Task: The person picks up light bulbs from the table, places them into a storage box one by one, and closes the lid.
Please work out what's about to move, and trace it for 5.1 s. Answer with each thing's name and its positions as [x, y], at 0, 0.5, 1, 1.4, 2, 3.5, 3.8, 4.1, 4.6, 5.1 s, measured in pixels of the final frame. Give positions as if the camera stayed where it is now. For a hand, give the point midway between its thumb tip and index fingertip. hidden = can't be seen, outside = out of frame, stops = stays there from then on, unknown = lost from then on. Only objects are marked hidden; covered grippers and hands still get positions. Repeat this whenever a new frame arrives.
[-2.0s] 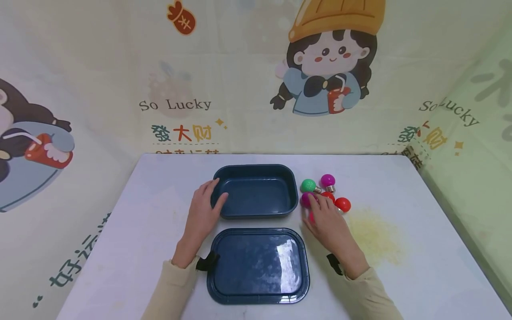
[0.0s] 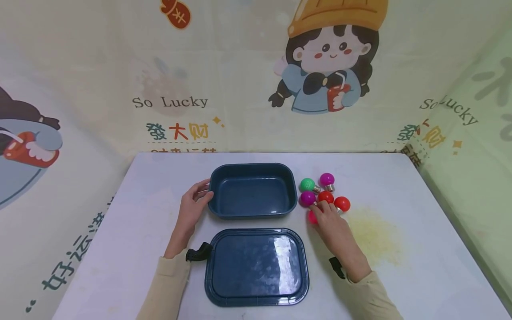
pink light bulb: [313, 216] [312, 215] [309, 209] [305, 203] [302, 197] [284, 186] [281, 185] [279, 186] [275, 188] [272, 191]
right hand: [313, 221] [312, 222] [308, 214] [303, 207] [300, 201] [281, 189] [278, 188] [276, 188] [272, 190] [270, 192]

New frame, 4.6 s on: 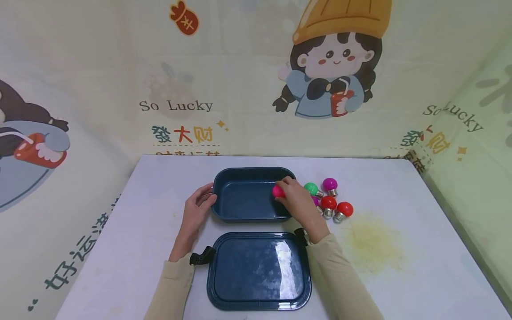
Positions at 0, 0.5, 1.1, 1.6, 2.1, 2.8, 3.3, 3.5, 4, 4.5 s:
right hand: [276, 193] [273, 196] [272, 196] [273, 194] [280, 195] [292, 199] [297, 202] [300, 201] [306, 205] [307, 205]

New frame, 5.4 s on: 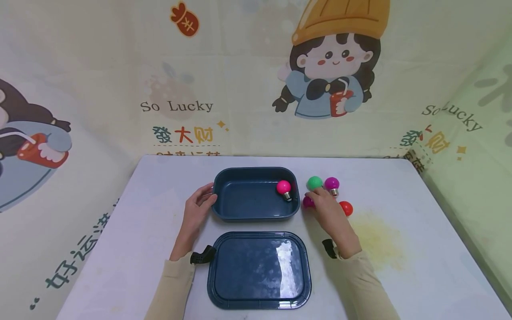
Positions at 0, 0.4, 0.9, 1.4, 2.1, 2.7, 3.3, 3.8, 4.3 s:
purple light bulb: [309, 202] [307, 198] [305, 196] [299, 193] [285, 193] [279, 196] [274, 199] stops
right hand: [309, 205] [306, 202] [304, 199] [297, 195] [283, 196] [276, 200] stops

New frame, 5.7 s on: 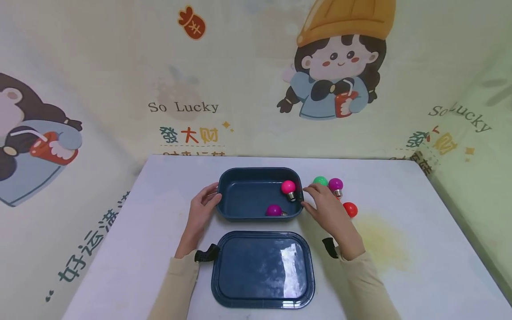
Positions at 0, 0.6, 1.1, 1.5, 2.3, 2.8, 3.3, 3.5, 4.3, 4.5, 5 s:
red light bulb: [331, 205] [331, 205] [331, 205] [331, 204] [330, 203] [326, 200] [319, 197] [316, 195] [301, 192] [295, 192] [287, 192]
right hand: [304, 199] [319, 200] [328, 199] [328, 202] [326, 203] [323, 200] [314, 196] [311, 194] [294, 193] [290, 194] [282, 195]

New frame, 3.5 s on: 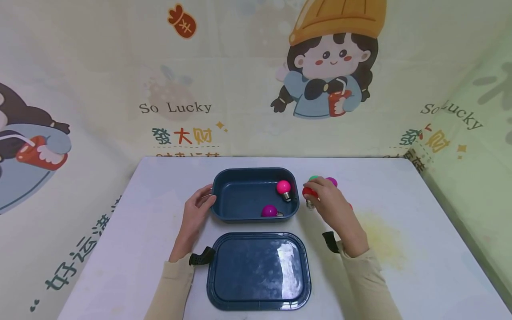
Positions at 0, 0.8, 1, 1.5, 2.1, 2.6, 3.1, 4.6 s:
red light bulb: [310, 195] [295, 192] [289, 192] [281, 193] [274, 195] [271, 195] [270, 195] [274, 197]
right hand: [305, 194] [289, 193] [284, 194] [276, 196] [270, 197] [267, 199] [266, 199] [287, 195]

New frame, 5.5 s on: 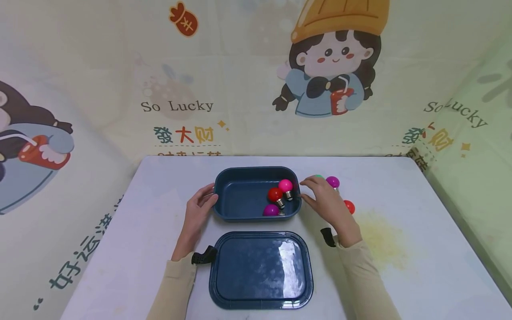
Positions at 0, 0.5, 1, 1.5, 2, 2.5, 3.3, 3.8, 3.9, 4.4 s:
green light bulb: [318, 177] [318, 177] [315, 182] [315, 180] [315, 182] [312, 184] [311, 183] [305, 184] [302, 185] [293, 183]
right hand: [302, 192] [309, 189] [313, 184] [314, 182] [314, 185] [312, 185] [309, 184] [302, 185] [300, 185] [290, 186]

